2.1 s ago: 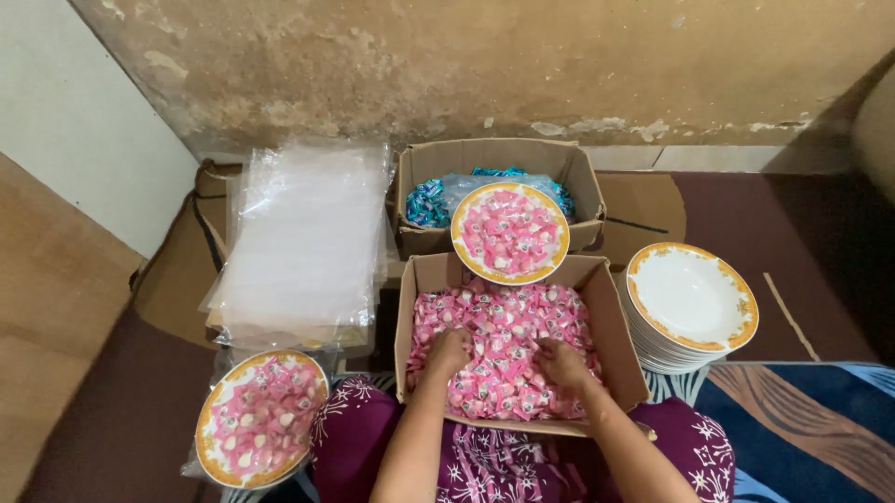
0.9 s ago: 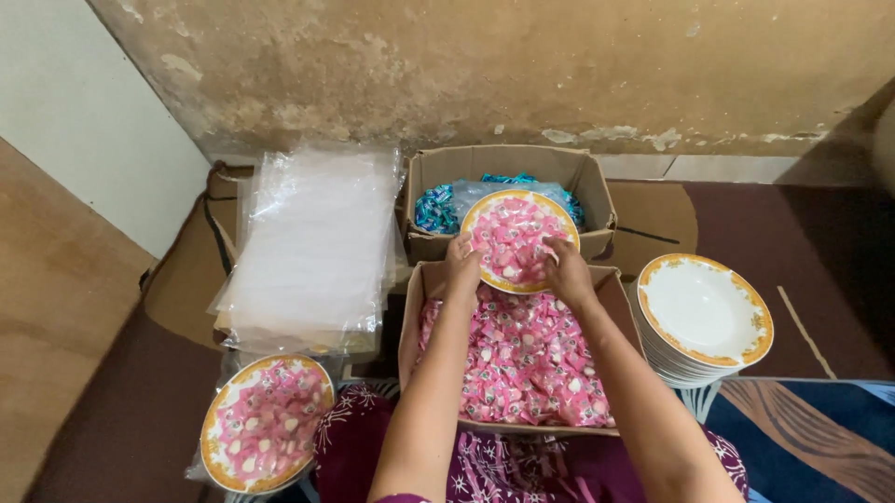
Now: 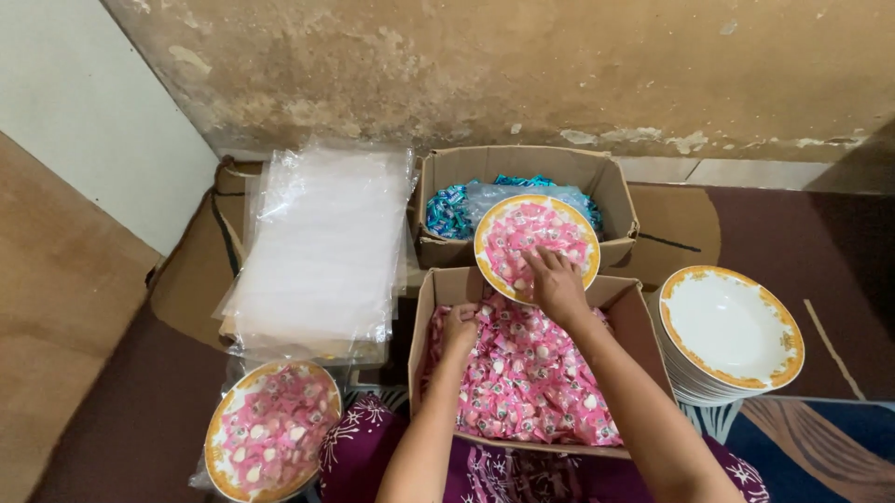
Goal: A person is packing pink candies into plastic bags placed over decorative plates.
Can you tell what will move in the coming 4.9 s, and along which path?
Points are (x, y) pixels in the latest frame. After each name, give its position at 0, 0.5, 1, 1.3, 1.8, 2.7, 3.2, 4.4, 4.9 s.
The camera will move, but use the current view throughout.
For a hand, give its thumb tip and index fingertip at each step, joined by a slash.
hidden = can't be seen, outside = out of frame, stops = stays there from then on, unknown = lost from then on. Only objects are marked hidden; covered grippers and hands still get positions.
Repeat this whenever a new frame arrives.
left hand: (478, 319)/(475, 308) (494, 368)/(500, 354) (484, 376)/(488, 374) (479, 363)/(484, 360) (507, 262)/(501, 244) (477, 363)/(485, 353) (508, 270)/(510, 244) (504, 375)/(513, 352) (479, 350)/(485, 345)
right hand: (534, 280)/(520, 253) (547, 383)/(543, 372) (576, 372)/(574, 356) (584, 381)/(575, 372) (592, 263)/(601, 243) (569, 383)/(565, 371) (586, 263)/(589, 243) (571, 389)/(565, 373) (574, 362)/(579, 354)

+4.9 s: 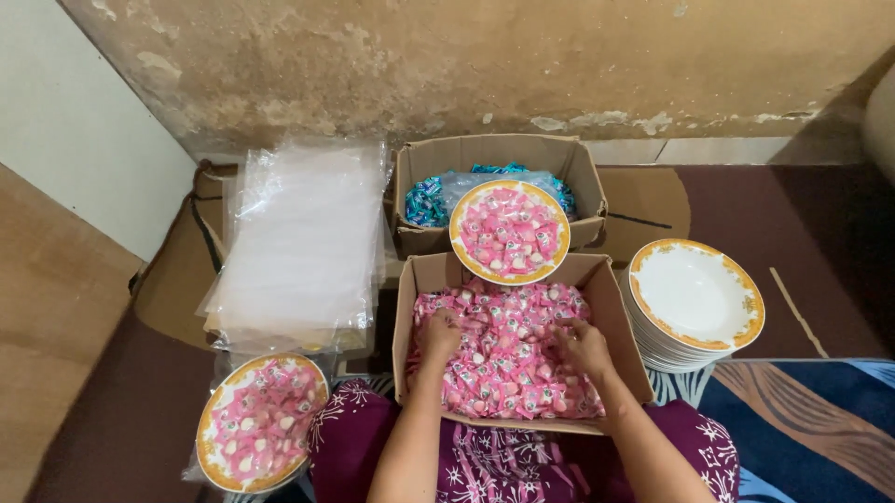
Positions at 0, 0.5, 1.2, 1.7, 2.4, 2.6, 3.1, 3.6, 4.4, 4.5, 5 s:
left hand: (456, 330)/(462, 325) (473, 246)/(472, 242) (481, 355)/(486, 345) (456, 328)/(462, 316) (464, 274)/(467, 263) (463, 303)/(470, 296) (463, 313)/(469, 305) (462, 318)/(468, 308) (464, 349)/(470, 334) (456, 346)/(464, 336) (478, 241)/(469, 223)
right hand: (545, 334)/(551, 327) (552, 241)/(560, 225) (546, 352)/(539, 345) (551, 341)/(549, 333) (515, 261)/(512, 239) (495, 261)/(497, 233) (482, 251)/(485, 232) (499, 254)/(495, 242) (545, 344)/(546, 341) (550, 358)/(552, 341) (561, 221)/(568, 219)

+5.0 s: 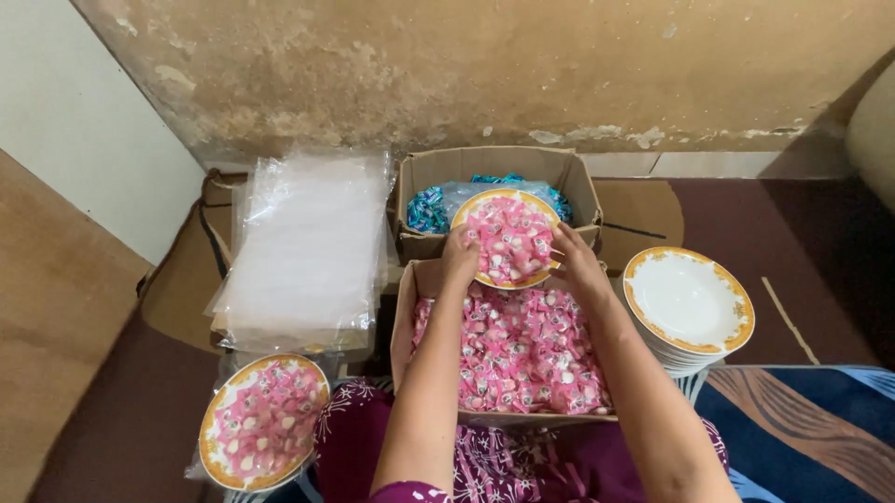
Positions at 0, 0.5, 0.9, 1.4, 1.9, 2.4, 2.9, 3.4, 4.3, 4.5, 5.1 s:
left hand: (476, 243)/(467, 227) (471, 361)/(476, 340) (456, 340)/(453, 325) (474, 239)/(457, 229) (463, 344)/(467, 324) (475, 351)/(473, 343) (442, 315)/(445, 311) (458, 249)/(452, 234) (449, 306)/(453, 296) (451, 306)/(455, 296) (452, 314)/(453, 304)
right hand: (552, 224)/(561, 223) (542, 360)/(532, 347) (549, 341)/(545, 331) (568, 227)/(574, 226) (536, 338)/(533, 331) (540, 337)/(545, 317) (568, 320)/(567, 315) (541, 245)/(541, 225) (477, 262)/(474, 248) (477, 260)/(471, 245) (528, 277)/(518, 276)

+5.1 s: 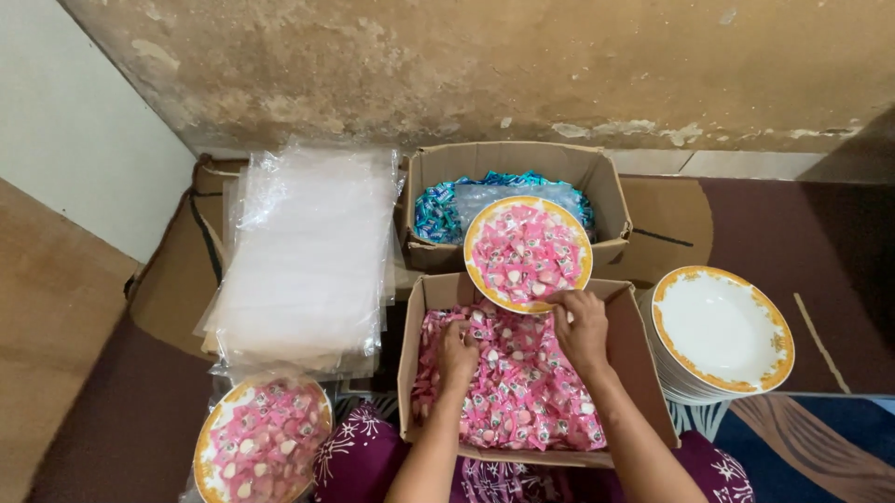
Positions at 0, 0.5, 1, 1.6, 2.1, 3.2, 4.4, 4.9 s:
left hand: (468, 338)/(470, 327) (482, 389)/(488, 364) (452, 344)/(451, 331) (451, 336)/(450, 321) (455, 297)/(457, 283) (458, 352)/(469, 346) (447, 255)/(446, 243) (465, 237)/(463, 234)
right hand: (558, 305)/(547, 304) (558, 385)/(551, 362) (573, 361)/(571, 351) (573, 378)/(571, 369) (598, 298)/(595, 289) (595, 374)/(585, 357) (577, 270)/(579, 271) (576, 280)/(576, 274)

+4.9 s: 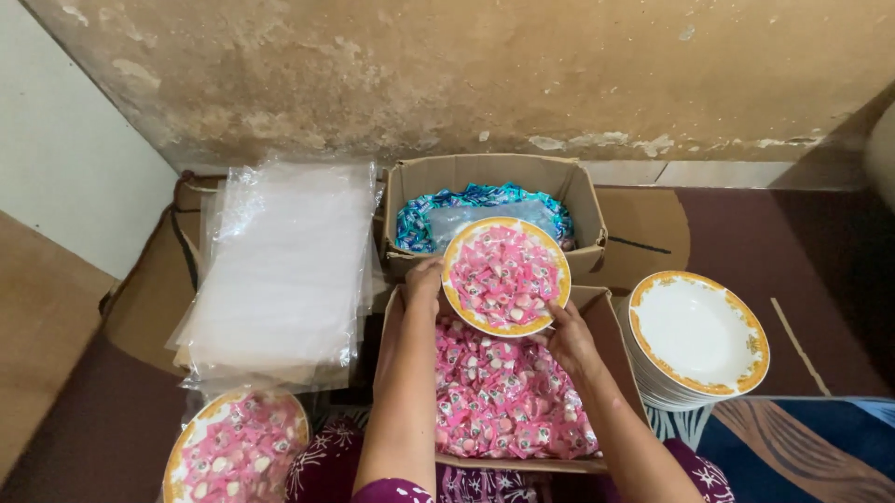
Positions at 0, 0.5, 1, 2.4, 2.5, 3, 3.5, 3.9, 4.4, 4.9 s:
gold-rimmed plate of pink candies: (506, 277) (515, 292) (514, 306) (526, 283) (526, 283) (515, 262) (514, 276) (514, 276) (514, 276) (516, 265)
clear plastic bag: (487, 226) (473, 280) (492, 328) (538, 348) (540, 345) (524, 319) (523, 330) (521, 334) (524, 332) (516, 286)
left hand: (444, 259)/(442, 256) (460, 313)/(458, 312) (487, 372)/(490, 369) (478, 342)/(472, 345) (488, 326)/(482, 329) (485, 309)/(477, 291) (471, 316)/(463, 308) (473, 374)/(465, 348) (459, 348)/(440, 322) (485, 301)/(454, 301)
right hand: (552, 299)/(552, 293) (559, 321)/(563, 313) (543, 344)/(560, 338) (549, 330)/(558, 334) (556, 327)/(567, 335) (542, 322)/(545, 299) (621, 379)/(613, 367) (584, 351)/(599, 329) (597, 349)/(609, 323) (559, 292)/(576, 290)

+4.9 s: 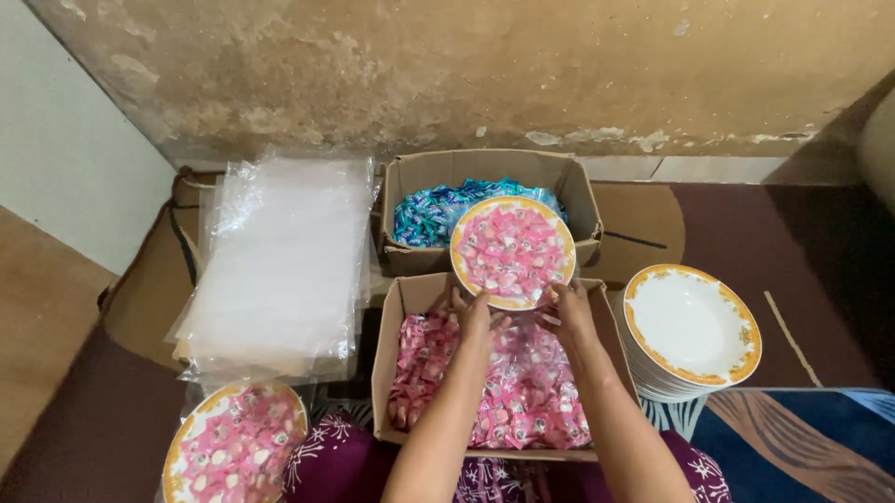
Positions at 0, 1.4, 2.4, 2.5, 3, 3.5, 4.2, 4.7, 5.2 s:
gold-rimmed plate of pink candies: (513, 253) (327, 427) (218, 458) (221, 456) stops
clear plastic bag: (513, 274) (338, 404) (222, 449) (224, 447) (224, 454) stops
clear plastic bag: (280, 263) (280, 263) (280, 263) (280, 263) (280, 263) (267, 260) (472, 279) (514, 295) (501, 265)
left hand: (482, 289)/(452, 290) (235, 466)/(250, 438) (170, 478)/(160, 473) (180, 470)/(168, 464) (199, 339)/(193, 317) (158, 333)/(149, 309) (399, 270)/(394, 271) (471, 329)/(451, 300) (454, 278)/(423, 248)
right hand: (555, 279)/(572, 278) (419, 384)/(392, 371) (248, 442)/(293, 417) (246, 457)/(289, 414) (285, 342)/(282, 304) (305, 295)/(311, 291) (575, 322)/(556, 264) (570, 313)/(572, 312) (570, 268)/(575, 261)

